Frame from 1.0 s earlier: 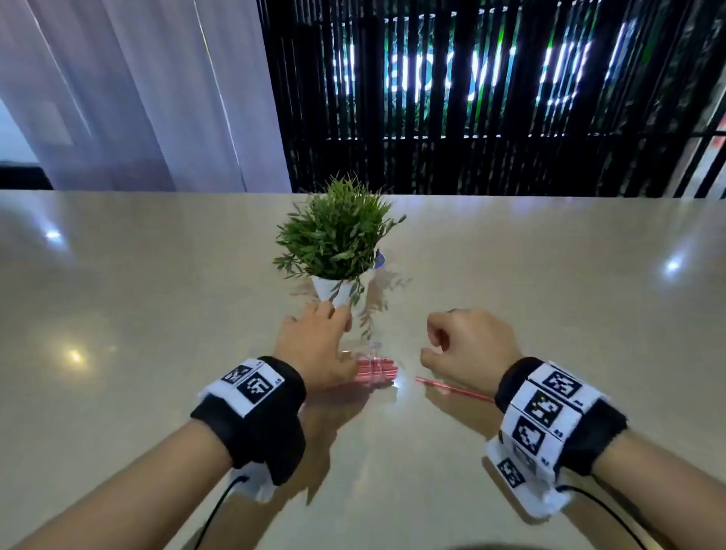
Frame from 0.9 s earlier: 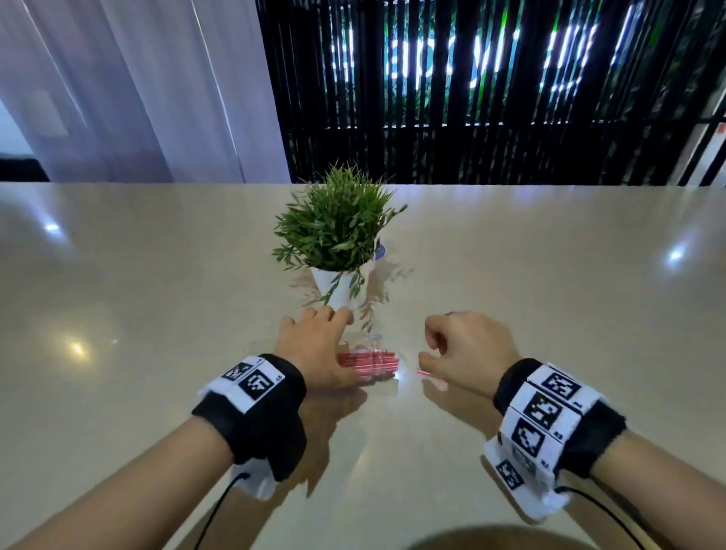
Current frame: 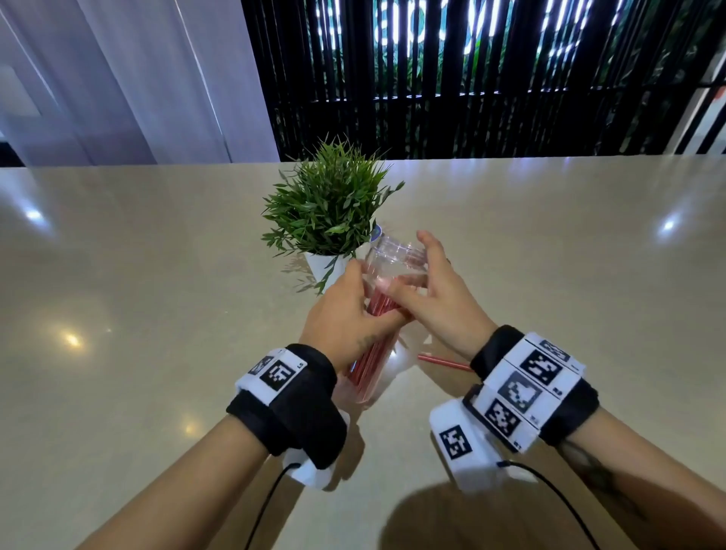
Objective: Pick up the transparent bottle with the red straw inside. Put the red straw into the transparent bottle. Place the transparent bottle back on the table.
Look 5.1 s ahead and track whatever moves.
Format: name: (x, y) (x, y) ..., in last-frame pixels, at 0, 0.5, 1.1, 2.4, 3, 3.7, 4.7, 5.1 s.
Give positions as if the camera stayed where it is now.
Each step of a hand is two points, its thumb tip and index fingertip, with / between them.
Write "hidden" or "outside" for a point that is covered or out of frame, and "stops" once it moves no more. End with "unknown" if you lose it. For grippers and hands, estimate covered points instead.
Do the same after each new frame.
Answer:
transparent bottle of red straws: (378, 321) (382, 310) (372, 333) (394, 341) (398, 327) (450, 297) (456, 215) (451, 237)
single red straw: (451, 364) (451, 364) (449, 363) (398, 226) hidden hidden hidden hidden
left hand: (420, 310)/(385, 275) (402, 311)/(394, 273) (384, 313)/(385, 305) (412, 330)/(402, 290) (413, 316)/(404, 279) (456, 304)/(426, 271) (444, 248)/(436, 199) (439, 269)/(429, 223)
right hand: (378, 277)/(411, 225) (416, 242)/(430, 203) (460, 369)/(458, 363) (397, 222)/(407, 215) (435, 242)/(448, 239) (432, 338)/(469, 251) (472, 223)/(464, 201) (465, 261)/(456, 226)

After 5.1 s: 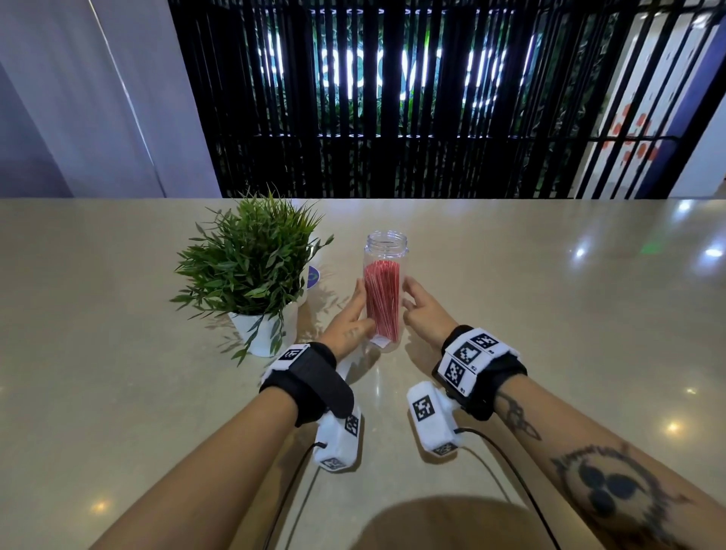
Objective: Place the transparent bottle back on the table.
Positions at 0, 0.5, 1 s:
left hand: (373, 325)/(361, 276) (364, 306)/(347, 273) (372, 315)/(369, 269)
right hand: (398, 317)/(388, 280) (404, 300)/(421, 269) (393, 307)/(396, 278)

